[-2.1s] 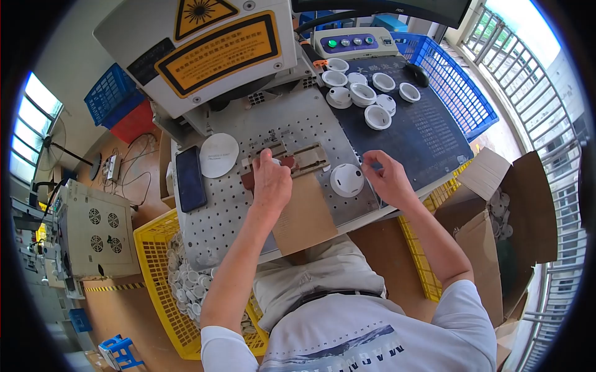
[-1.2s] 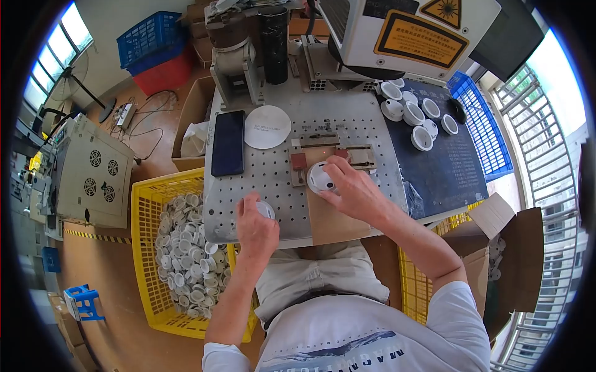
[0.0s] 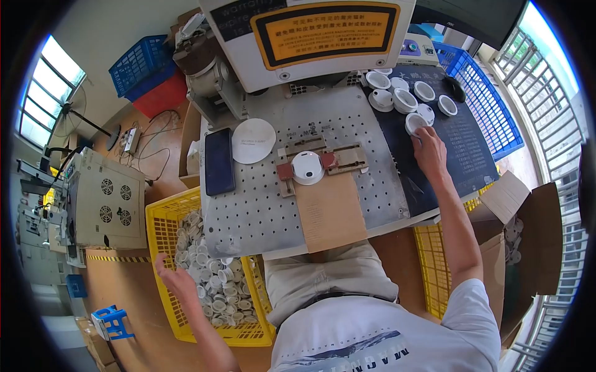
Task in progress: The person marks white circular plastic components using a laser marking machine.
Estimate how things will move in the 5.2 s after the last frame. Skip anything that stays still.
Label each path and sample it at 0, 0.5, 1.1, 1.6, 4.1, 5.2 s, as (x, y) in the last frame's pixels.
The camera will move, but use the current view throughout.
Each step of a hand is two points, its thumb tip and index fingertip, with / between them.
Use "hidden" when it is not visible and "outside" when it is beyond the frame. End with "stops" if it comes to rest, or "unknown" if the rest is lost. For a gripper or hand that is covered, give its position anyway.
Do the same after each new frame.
white round plastic cap: (307, 167) (307, 167) (307, 167) (307, 167) (307, 167) (258, 229)
white round plastic cap: (416, 125) (384, 178) (374, 179) (374, 180) (375, 185) (316, 195)
left hand: (176, 270)/(166, 255) (277, 197)/(275, 199) (275, 209)/(272, 210) (275, 210)/(271, 211) unknown
right hand: (415, 138)/(418, 132) (401, 172)/(397, 184) (394, 170)/(388, 181) (393, 171)/(387, 181) (389, 200)/(380, 171) (320, 214)/(331, 186)

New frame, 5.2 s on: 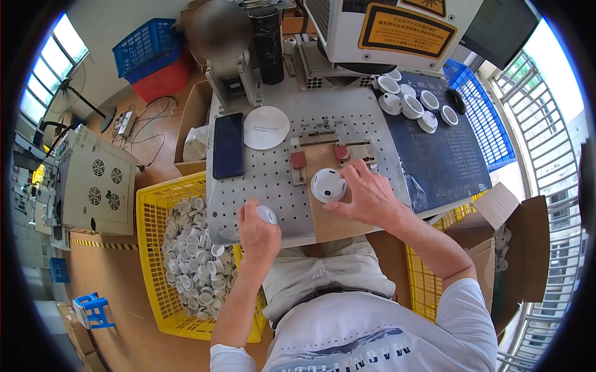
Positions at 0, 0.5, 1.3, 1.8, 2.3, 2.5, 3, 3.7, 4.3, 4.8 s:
white round plastic cap: (266, 216) (266, 216) (177, 260) hidden hidden hidden hidden hidden hidden hidden
white round plastic cap: (328, 185) (318, 165) (319, 159) (319, 159) (324, 198) (270, 207) (270, 206) (269, 210) hidden hidden
white round plastic cap: (413, 105) (413, 105) (412, 103) (416, 110) (378, 188) (376, 188) (323, 176) (316, 157) (315, 158) (311, 153)
white round plastic cap: hidden hidden hidden hidden (414, 108) (414, 108) (414, 108) (414, 108) (413, 108) (391, 192)
left hand: (268, 227)/(266, 219) (270, 227)/(267, 221) (167, 270)/(157, 254) (274, 202)/(273, 195) (324, 210)/(322, 207) (277, 217)/(276, 213) (274, 218)/(272, 213) (267, 221)/(267, 207) (175, 263)/(166, 246) (336, 176)/(333, 176)
right hand: (334, 202)/(346, 177) (326, 180)/(332, 164) (406, 110)/(418, 102) (417, 123)/(423, 126) (400, 188)/(407, 170) (379, 202)/(387, 174) (332, 191)/(330, 169) (328, 172)/(330, 154) (413, 116)/(416, 115) (392, 174)/(390, 176)

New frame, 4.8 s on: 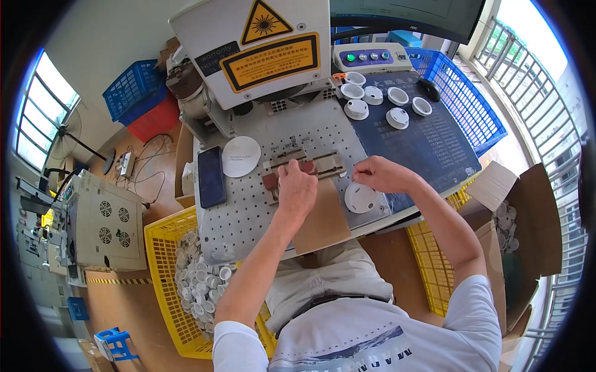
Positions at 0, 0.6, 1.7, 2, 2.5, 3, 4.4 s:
white round plastic cap: (287, 172) (251, 230) (253, 231) (254, 232) (252, 233) (181, 275) hidden
white round plastic cap: (360, 196) (311, 200) (288, 184) (291, 188) (289, 177) (292, 176) (251, 229)
white round plastic cap: (356, 109) (356, 109) (356, 109) (356, 109) (356, 109) (355, 108) (304, 199)
left hand: (307, 190)/(305, 191) (250, 241)/(248, 235) (251, 241)/(247, 236) (253, 240)/(249, 233) (249, 241)/(245, 230) (176, 279)/(168, 267) (253, 239)/(250, 235)
right hand: (356, 179)/(357, 181) (317, 213)/(316, 197) (292, 196)/(289, 183) (295, 197)/(291, 186) (293, 186)/(293, 175) (348, 126)/(355, 119) (303, 214)/(312, 193)

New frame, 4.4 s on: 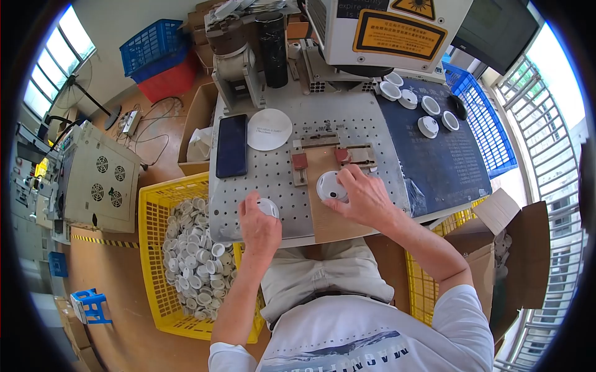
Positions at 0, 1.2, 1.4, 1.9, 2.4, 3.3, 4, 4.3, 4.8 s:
white round plastic cap: (267, 208) (265, 215) (204, 240) hidden hidden hidden hidden hidden hidden
white round plastic cap: (332, 187) (320, 159) (322, 160) (322, 160) (322, 157) (261, 212) (261, 212) (261, 212) (204, 241)
white round plastic cap: (389, 90) (389, 90) (389, 90) (392, 95) (391, 182) (341, 192) (322, 174) (319, 162) (322, 159)
left hand: (270, 220)/(267, 215) (260, 225)/(260, 213) (202, 245)/(196, 229) (213, 238)/(207, 217) (336, 177)/(330, 175) (264, 221)/(262, 219) (264, 222)/(262, 218) (263, 222)/(261, 215) (201, 249)/(195, 231)
right hand: (334, 202)/(346, 182) (328, 172)/(332, 160) (365, 158)/(369, 151) (391, 100)/(393, 96) (409, 171)/(404, 179) (346, 204)/(351, 168) (323, 188)/(328, 164) (321, 177)/(327, 158) (356, 142)/(360, 130)

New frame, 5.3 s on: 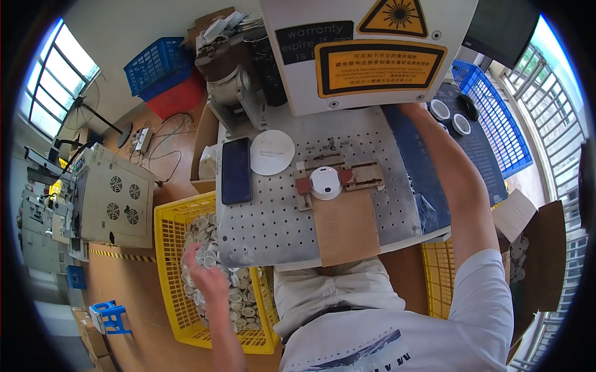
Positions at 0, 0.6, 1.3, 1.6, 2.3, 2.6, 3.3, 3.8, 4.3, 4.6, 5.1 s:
white round plastic cap: (325, 182) (345, 217) (259, 238) (259, 238) (260, 238) (260, 238) (185, 281) hidden hidden hidden hidden
white round plastic cap: (393, 133) (374, 212) (351, 230) (350, 231) (325, 197) (323, 186) (325, 182) (325, 182) (304, 232) (287, 236) (288, 235)
white round plastic cap: (438, 134) (438, 134) (438, 134) (438, 134) (438, 134) (438, 134) (436, 132) (428, 141) (359, 215) (353, 219) (347, 222)
left hand: (211, 268)/(201, 246) (342, 229)/(339, 227) (259, 247)/(259, 243) (261, 248)/(260, 244) (263, 248)/(260, 243) (263, 249)/(260, 242) (174, 285)/(167, 274) (298, 203)/(298, 196) (308, 245)/(306, 241) (289, 246)/(288, 242) (290, 247)/(289, 245)
right hand: (397, 92)/(397, 86) (391, 208)/(384, 213) (354, 249)/(347, 213) (358, 246)/(343, 214) (329, 213)/(329, 190) (325, 202)/(327, 181) (424, 140)/(433, 130) (426, 149)/(437, 138) (368, 233)/(366, 203) (360, 236)/(354, 202) (353, 240)/(345, 208)

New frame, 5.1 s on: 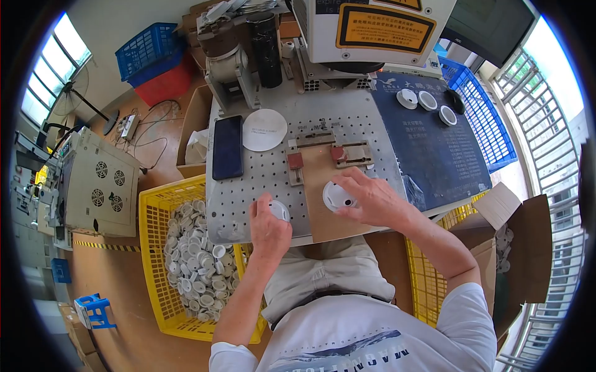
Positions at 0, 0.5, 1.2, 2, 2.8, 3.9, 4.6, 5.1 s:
white round plastic cap: (278, 211) (279, 211) (246, 230) hidden hidden hidden hidden hidden
white round plastic cap: (339, 195) (318, 173) (318, 157) (311, 154) (239, 217) (240, 216) hidden hidden
white round plastic cap: (407, 99) (407, 99) (407, 99) (406, 123) (324, 182) (316, 160) (316, 160) (315, 152)
left hand: (281, 222)/(280, 220) (281, 224)/(279, 217) (240, 238)/(237, 219) (331, 174)/(328, 171) (243, 225)/(241, 222) (242, 224)/(241, 223) (153, 258)/(146, 249) (339, 168)/(334, 168)
right hand: (345, 213)/(337, 181) (325, 186)/(320, 163) (337, 157)/(339, 138) (403, 131)/(408, 111) (329, 198)/(332, 183) (351, 169)/(354, 159) (421, 101)/(427, 94) (426, 128)/(423, 129)

